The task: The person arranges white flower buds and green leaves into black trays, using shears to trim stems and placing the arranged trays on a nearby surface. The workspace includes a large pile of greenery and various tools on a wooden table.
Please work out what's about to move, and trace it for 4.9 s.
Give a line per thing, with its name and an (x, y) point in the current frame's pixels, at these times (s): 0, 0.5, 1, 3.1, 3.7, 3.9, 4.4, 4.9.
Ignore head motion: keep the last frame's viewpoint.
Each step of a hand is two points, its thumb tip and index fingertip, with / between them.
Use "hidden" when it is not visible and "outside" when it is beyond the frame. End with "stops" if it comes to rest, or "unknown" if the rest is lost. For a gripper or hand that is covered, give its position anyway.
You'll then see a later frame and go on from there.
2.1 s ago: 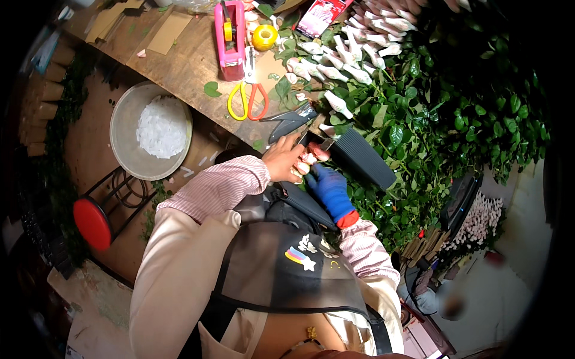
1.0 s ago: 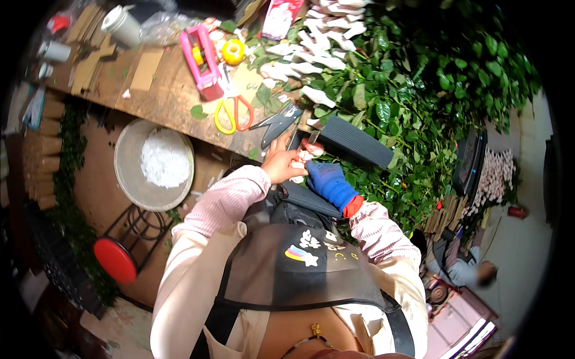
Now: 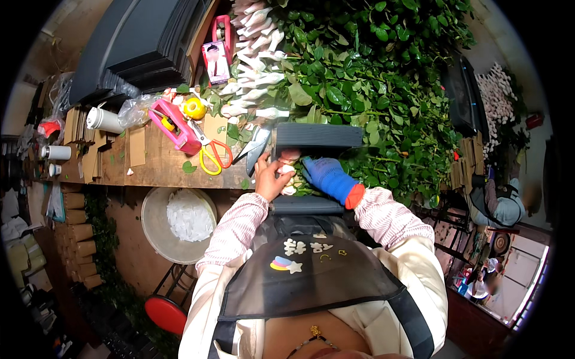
black corrugated sheet: (148, 31) (148, 31) (148, 31) hidden (135, 17) (140, 17) (195, 61) (355, 89)
left hand: (292, 175)/(282, 165) (293, 166)/(282, 155) (292, 167)/(284, 159) (269, 175)/(272, 165) (158, 60)/(150, 39) (156, 55)/(151, 44) (267, 206)/(279, 199) (287, 173)/(282, 178)
right hand: (302, 171)/(308, 165) (296, 167)/(301, 163) (296, 159)/(303, 160) (292, 191)/(294, 183) (298, 194)/(294, 179) (299, 200)/(298, 185) (301, 184)/(290, 156) (350, 174)/(359, 176)

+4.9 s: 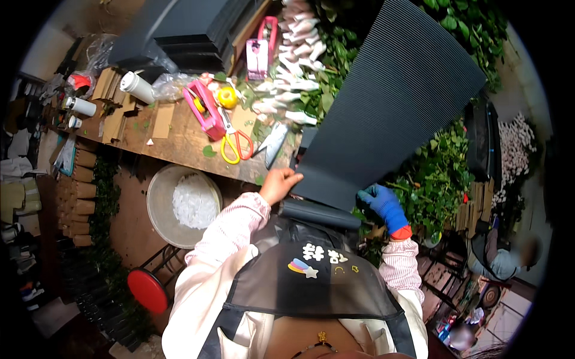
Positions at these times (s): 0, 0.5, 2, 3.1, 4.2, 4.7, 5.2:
black corrugated sheet: (382, 112) (346, 129) (339, 135) stops
brown cardboard strip: (243, 120) (243, 120) hidden hidden hidden hidden (260, 141)
left hand: (302, 178)/(295, 182) (303, 183)/(299, 178) (310, 188)/(320, 173) (309, 179)/(321, 165) (327, 192)/(337, 176) (327, 190)/(337, 175) (318, 183)/(328, 169)
right hand: (360, 193)/(368, 197) (320, 204)/(314, 196) (236, 122)/(236, 118) (242, 146)/(245, 140) (248, 136)/(242, 129) (262, 127)/(262, 128) (264, 130)/(267, 127)

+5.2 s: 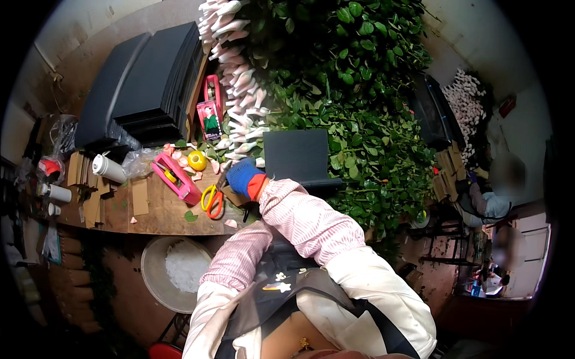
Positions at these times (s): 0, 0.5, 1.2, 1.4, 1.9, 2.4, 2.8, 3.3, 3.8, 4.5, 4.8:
black corrugated sheet: (298, 162) (298, 162) (298, 162) (298, 162) (298, 162) (298, 162) (298, 162) (302, 166) (305, 177) stops
brown cardboard strip: hidden (208, 178) (268, 212) (286, 221) (291, 214) (289, 213) (294, 210) stops
brown cardboard strip: (234, 195) (228, 206) (221, 221) stops
rose stem with white-netted bud: hidden hidden hidden hidden hidden hidden hidden hidden hidden (317, 118) (330, 209)
left hand: (296, 215)/(301, 199) (297, 216)/(302, 201) (297, 217)/(302, 202) (298, 220)/(303, 205) (282, 223)/(283, 208) (285, 222)/(288, 217) (282, 221)/(287, 216) (281, 223)/(286, 217) (280, 226)/(287, 216) (286, 225)/(288, 215) (291, 238)/(283, 208)
right hand: (234, 184)/(236, 180) (219, 181)/(218, 171) (241, 199)/(232, 191) (297, 223)/(292, 216) (297, 213)/(304, 217) (295, 215)/(301, 213) (340, 168)/(339, 146) (327, 166)/(326, 141) (344, 171)/(343, 163) (379, 134)/(375, 124) (382, 203)/(380, 195)

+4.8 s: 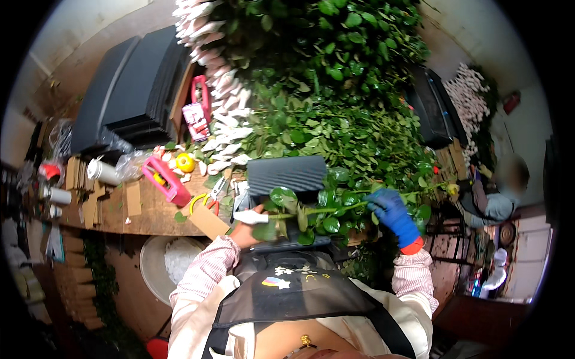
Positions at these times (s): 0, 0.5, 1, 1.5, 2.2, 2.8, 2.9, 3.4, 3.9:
rose stem with white-netted bud: (314, 212) (321, 229) (321, 229) hidden hidden hidden hidden hidden hidden
rose stem with white-netted bud: hidden hidden (298, 110) (320, 220) (319, 224) hidden hidden hidden hidden
rose stem with white-netted bud: hidden hidden hidden hidden (306, 172) (316, 216) stops
rose stem with white-netted bud: hidden hidden hidden hidden hidden (308, 121) (306, 121) (302, 118) (300, 196)
left hand: (276, 240)/(268, 209) (268, 240)/(270, 229) (269, 239)/(271, 229) (270, 239)/(274, 219) (271, 229)/(271, 218) (272, 227)/(272, 211) (274, 227)/(275, 211) (276, 216)/(274, 210) (274, 215)/(270, 209)
right hand: (370, 206)/(368, 198) (342, 146)/(340, 135) (342, 119)/(337, 106) (346, 222)/(342, 213) (360, 164)/(349, 153) (325, 134)/(322, 125) (320, 129)/(320, 119) (367, 127)/(367, 114) (386, 186)/(381, 171)

